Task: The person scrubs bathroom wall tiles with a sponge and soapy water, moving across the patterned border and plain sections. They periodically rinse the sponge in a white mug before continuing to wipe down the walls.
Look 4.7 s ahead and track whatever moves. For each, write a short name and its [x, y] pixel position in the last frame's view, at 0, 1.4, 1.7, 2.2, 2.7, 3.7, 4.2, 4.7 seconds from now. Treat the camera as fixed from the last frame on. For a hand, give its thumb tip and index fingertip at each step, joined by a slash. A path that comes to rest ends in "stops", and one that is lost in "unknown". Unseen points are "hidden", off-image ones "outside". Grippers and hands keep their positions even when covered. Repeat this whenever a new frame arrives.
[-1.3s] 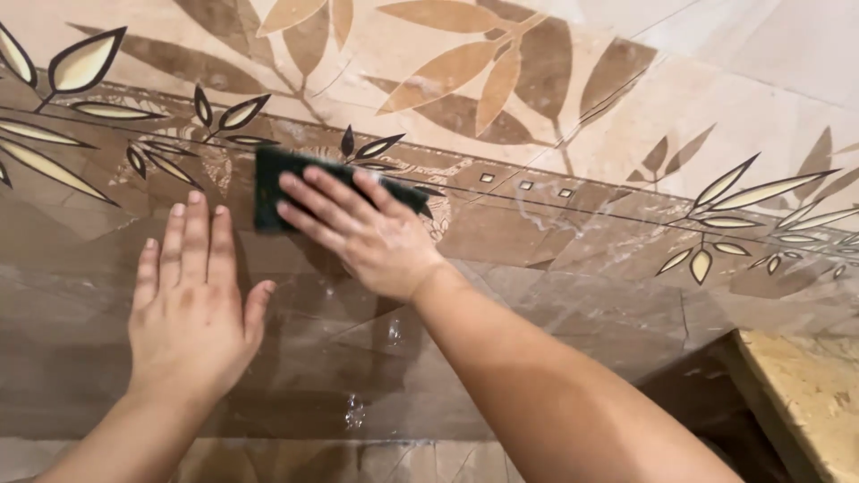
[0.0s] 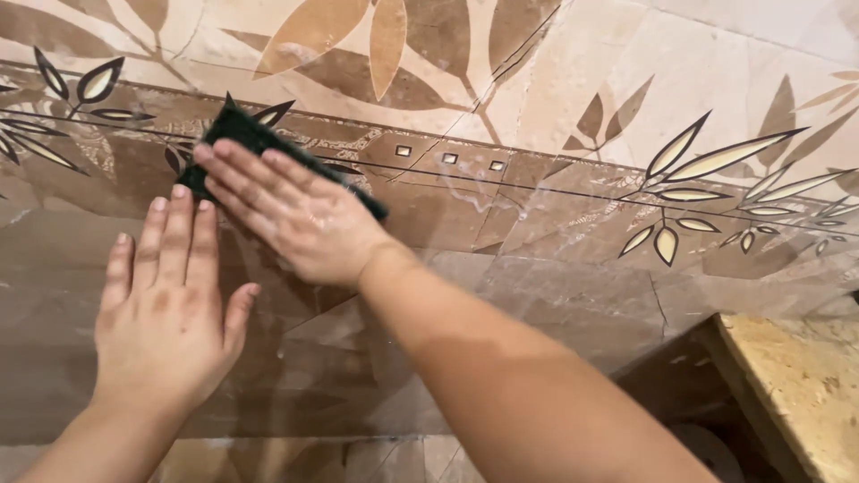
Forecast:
dark green scouring pad: [268, 168] [390, 209] [298, 60] [329, 204] [314, 47] [227, 30] [130, 157] outside
left hand: [251, 286]/[201, 203] [318, 274]/[268, 184] [286, 243]/[211, 143] [294, 288]/[192, 198] [324, 242]/[211, 152] [274, 207]/[132, 114] [119, 251]/outside outside
right hand: [258, 221]/[210, 173] [389, 253]/[343, 214] [294, 148]/[236, 58] [337, 262]/[287, 237] [331, 126]/[232, 55] [242, 140]/[123, 33] [147, 243]/[31, 195] outside

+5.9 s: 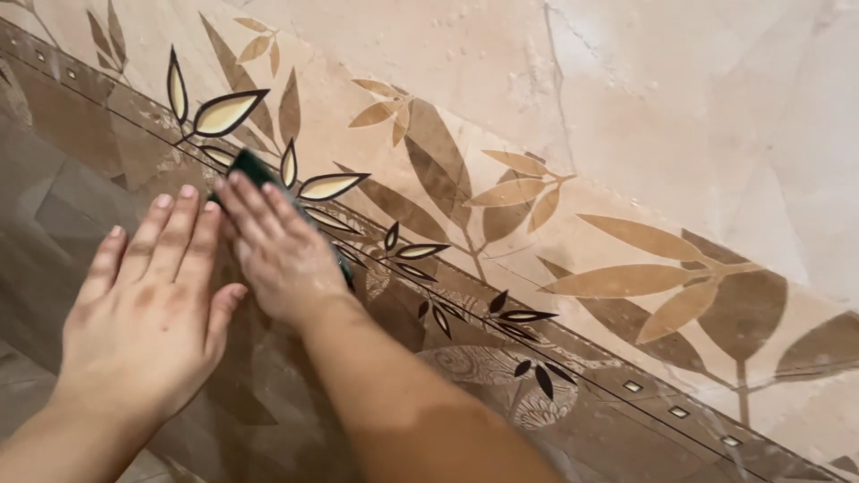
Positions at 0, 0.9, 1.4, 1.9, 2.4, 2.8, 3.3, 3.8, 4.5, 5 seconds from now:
dark green scouring pad: [275, 217] [249, 194] [264, 251] [399, 242] [507, 324] [585, 256] [627, 346] [765, 388] [673, 317] [747, 370]
left hand: [236, 288]/[204, 205] [235, 283]/[188, 198] [253, 308]/[202, 223] [409, 329]/[367, 227] [553, 402]/[524, 289] [609, 408]/[577, 297] [709, 447]/[685, 327] [759, 471]/[740, 360] [669, 407]/[657, 318] [673, 389]/[671, 300]
right hand: [246, 268]/[222, 197] [226, 256]/[190, 184] [289, 354]/[228, 289] [373, 311]/[352, 237] [497, 388]/[460, 331] [543, 330]/[531, 242] [609, 405]/[573, 340] [730, 450]/[762, 380] [640, 385]/[656, 311] [697, 414]/[744, 348]

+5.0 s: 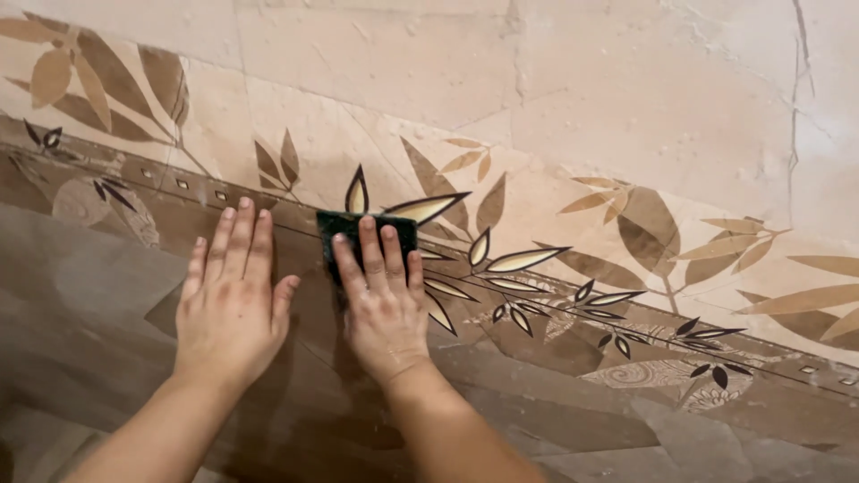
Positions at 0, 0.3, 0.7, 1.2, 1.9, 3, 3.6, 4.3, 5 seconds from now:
dark green scouring pad: [370, 250] [329, 243] [312, 247] [355, 192] [331, 221] [322, 211] [270, 224] [189, 207] [137, 180]
left hand: [293, 277]/[262, 212] [272, 267]/[245, 201] [255, 269]/[233, 204] [257, 261]/[240, 189] [256, 253]/[233, 181] [280, 268]/[261, 195] [210, 245]/[187, 176] [117, 218]/[72, 154] [81, 200]/[25, 139]
right hand: [352, 293]/[349, 234] [312, 277]/[295, 217] [293, 283]/[269, 229] [308, 224]/[321, 165] [312, 260]/[290, 212] [297, 254]/[284, 200] [276, 271]/[228, 224] [169, 254]/[128, 212] [106, 225]/[60, 173]

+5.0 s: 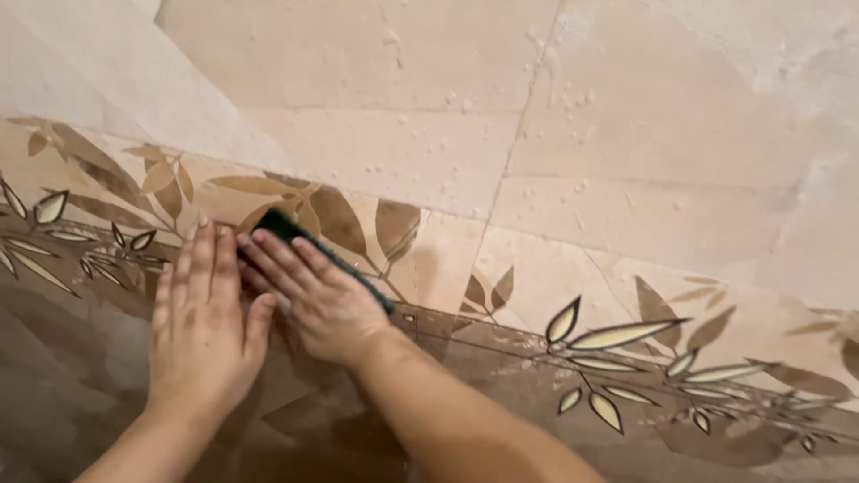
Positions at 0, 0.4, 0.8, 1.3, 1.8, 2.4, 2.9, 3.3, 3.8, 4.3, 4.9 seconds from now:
dark green scouring pad: [309, 263] [309, 295] [335, 261] [262, 265] [254, 193] [328, 277] [357, 237] [403, 287] [423, 280] [481, 276] [490, 355]
left hand: [270, 291]/[219, 227] [257, 292]/[214, 233] [250, 309]/[212, 243] [209, 301]/[177, 228] [189, 273]/[162, 199] [212, 262]/[207, 192] [272, 302]/[292, 234] [313, 298]/[339, 237] [360, 290]/[386, 239] [378, 305]/[409, 255] [420, 326]/[456, 285]
right hand: [278, 311]/[240, 259] [295, 352]/[263, 314] [334, 300]/[291, 253] [252, 309]/[205, 262] [242, 239]/[221, 170] [296, 310]/[310, 256] [317, 247]/[348, 208] [359, 277]/[413, 265] [380, 269]/[428, 259] [452, 249]/[516, 267] [501, 337]/[537, 369]

